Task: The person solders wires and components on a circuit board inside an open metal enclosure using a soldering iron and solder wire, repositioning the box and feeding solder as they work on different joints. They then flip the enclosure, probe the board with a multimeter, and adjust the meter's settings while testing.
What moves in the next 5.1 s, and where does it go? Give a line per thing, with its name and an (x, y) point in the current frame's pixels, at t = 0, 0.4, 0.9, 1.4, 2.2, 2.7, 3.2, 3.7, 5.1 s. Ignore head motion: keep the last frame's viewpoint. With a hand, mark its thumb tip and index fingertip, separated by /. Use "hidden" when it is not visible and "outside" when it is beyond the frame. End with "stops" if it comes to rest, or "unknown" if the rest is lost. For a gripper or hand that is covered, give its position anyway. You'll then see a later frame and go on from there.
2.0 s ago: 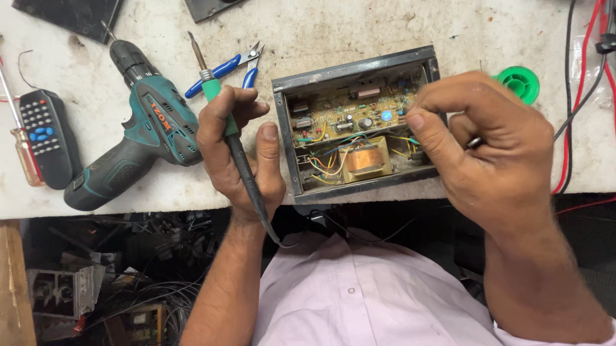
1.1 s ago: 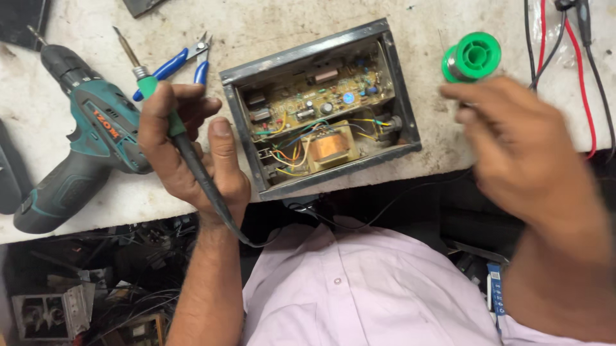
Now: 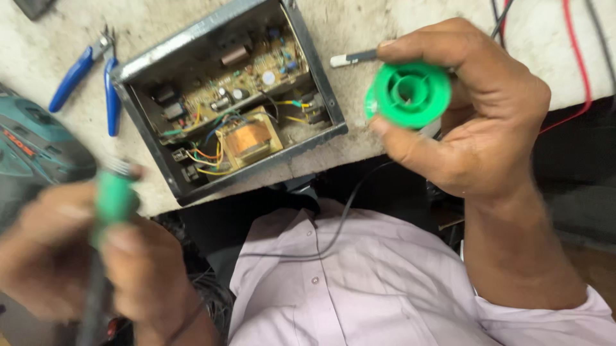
green and black soldering iron: (111, 221) (276, 158) (275, 152) (268, 209) (89, 261) (164, 277) (160, 268) (70, 272) (114, 223)
green solder spool: (409, 95) (403, 76) (412, 70) (420, 67) (413, 131) (317, 250) (328, 248) (349, 157) (310, 153)
left hand: (126, 205)/(87, 187) (278, 179)/(277, 157) (281, 177)/(281, 149) (274, 228)/(260, 214) (150, 269)/(104, 251) (216, 279)/(187, 269) (210, 252)/(181, 257) (111, 278)/(56, 250) (128, 226)/(87, 221)
right hand: (387, 108)/(400, 59) (376, 90)/(383, 46) (383, 81)/(391, 41) (391, 85)/(397, 38) (291, 175)/(301, 145) (219, 285)/(200, 243) (248, 263)/(232, 224) (228, 180)/(200, 128) (201, 164)/(194, 156)

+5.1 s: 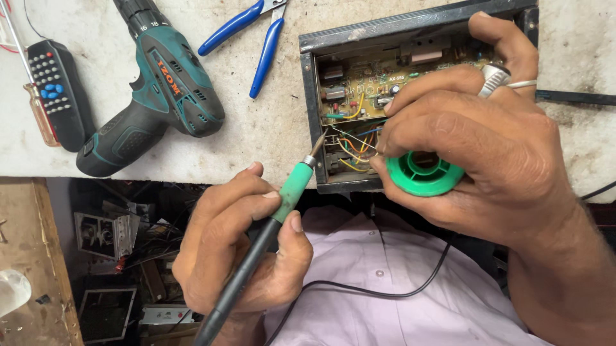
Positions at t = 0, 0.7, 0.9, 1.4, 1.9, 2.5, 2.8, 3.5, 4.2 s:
green and black soldering iron: (288, 200) (292, 194) (283, 207) (295, 180) (279, 189) (272, 197) (308, 203) (234, 19) (251, 137)
green solder spool: (424, 169) (423, 170) (568, 157) (568, 144) (488, 178) (426, 227) (454, 197) (446, 221) (458, 193)
blue-handled wire cutters: (254, 31) (254, 31) (254, 31) (254, 31) (254, 31) (254, 31) (254, 31) (254, 31) (300, 164)
left hand: (295, 206)/(268, 192) (298, 203)/(273, 190) (294, 219)/(258, 201) (345, 200)/(336, 181) (334, 201)/(321, 188) (328, 210)/(315, 201) (345, 240)/(351, 212) (293, 74)/(261, 19) (316, 185)/(283, 155)
right hand: (375, 161)/(392, 157) (373, 163)/(396, 160) (491, 148)/(511, 133) (483, 153)/(505, 122) (411, 154)/(422, 142) (370, 215)/(368, 192) (373, 217)/(372, 198) (380, 212)/(380, 200) (392, 173)/(391, 162)

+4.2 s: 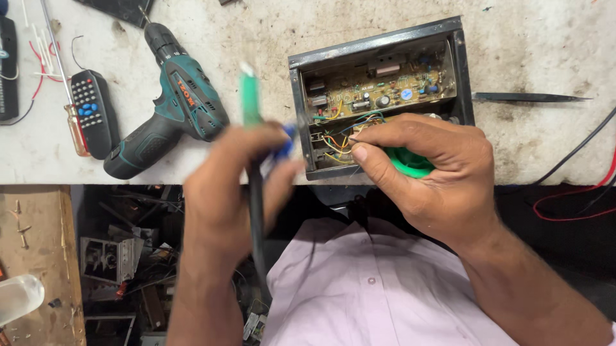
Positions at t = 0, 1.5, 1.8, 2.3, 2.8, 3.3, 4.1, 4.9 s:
green and black soldering iron: (251, 120) (284, 152) (200, 128) outside outside outside (307, 139) (195, 25)
green solder spool: (410, 161) (412, 166) (407, 165) (429, 155) (430, 154) (437, 133) (427, 136) (428, 135)
blue-handled wire cutters: (287, 139) (316, 171) (236, 150) (273, 142) stops
small round flux tin: hidden hidden hidden outside outside (308, 20) (356, 133) (240, 42)
left hand: (301, 160)/(275, 132) (323, 181)/(306, 165) (252, 139)/(228, 130) outside outside (310, 55)/(274, 2) (353, 169)/(343, 156) (249, 56)/(218, 21)
right hand: (360, 150)/(358, 141) (362, 151)/(362, 144) (364, 153)/(359, 143) (374, 145)/(373, 132) (378, 148)/(384, 142) (392, 122)/(401, 113) (381, 124)/(392, 120) (384, 125)/(395, 121)

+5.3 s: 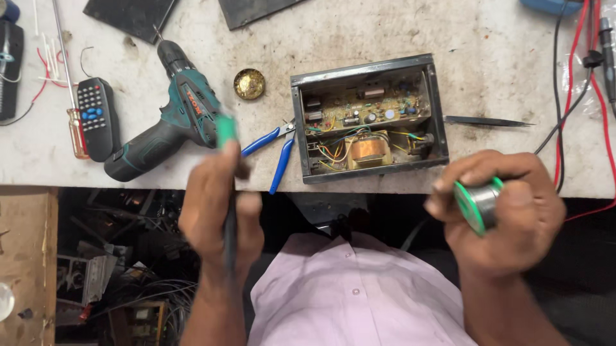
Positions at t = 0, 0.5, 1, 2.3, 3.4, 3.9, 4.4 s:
green and black soldering iron: (227, 144) (306, 218) (221, 216) (286, 184) (310, 179) stops
green solder spool: (480, 205) (405, 259) (496, 252) (427, 98) (377, 135) stops
left hand: (252, 187)/(232, 150) (343, 249)/(344, 232) (299, 259)/(281, 238) (283, 195)/(271, 180) (317, 186)/(299, 174) (321, 185)/(302, 173) (322, 185)/(305, 174)
right hand: (515, 180)/(475, 174) (373, 258)/(369, 227) (464, 258)/(462, 218) (391, 113)/(391, 104) (351, 138)/(357, 133) stops

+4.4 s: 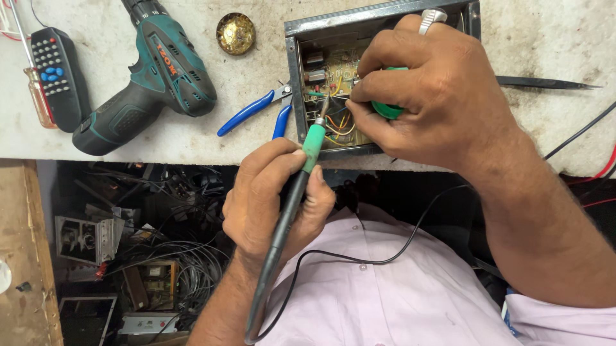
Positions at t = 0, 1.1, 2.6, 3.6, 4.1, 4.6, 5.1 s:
green solder spool: (389, 102) (386, 100) (383, 100) (406, 77) stops
left hand: (320, 163)/(298, 151) (320, 161)/(300, 148) (320, 160)/(300, 146) (321, 159)/(299, 147) (318, 170)/(314, 159) (316, 176)/(320, 162) (315, 176)/(319, 158)
right hand: (354, 104)/(369, 102) (350, 100)/(366, 100) (346, 98)/(357, 95) (376, 74)/(379, 73) stops

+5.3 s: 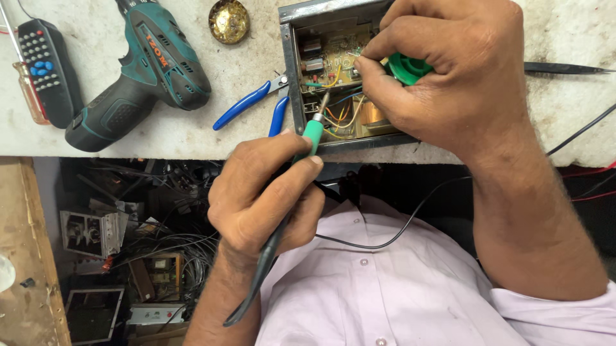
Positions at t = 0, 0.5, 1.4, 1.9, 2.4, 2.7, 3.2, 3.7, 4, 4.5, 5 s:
green and black soldering iron: (308, 146) (305, 144) (287, 146) (304, 149) (305, 147) (282, 140) (280, 152) (195, 141) (129, 3) outside (355, 180)
green solder spool: (409, 67) (409, 67) (485, 28) (529, 5) stops
open metal enclosure with circuit board: (381, 69) (381, 69) (381, 69) (381, 69) (381, 69) (381, 69) (398, 50) (389, 38) (384, 32) (388, 4) (388, 4)
small round flux tin: (229, 21) (229, 21) (229, 21) (229, 21) (229, 21) (229, 21) (229, 21) (229, 21) (229, 21) (210, 11) (407, 218)
left hand: (309, 176)/(312, 159) (308, 173)/(311, 156) (287, 166)/(268, 149) (302, 173)/(300, 152) (302, 172)/(302, 152) (288, 166)/(275, 144) (309, 199)/(281, 157) (245, 173)/(196, 144) (225, 62)/(168, 14) (227, 31)/outside (406, 265)/(398, 218)

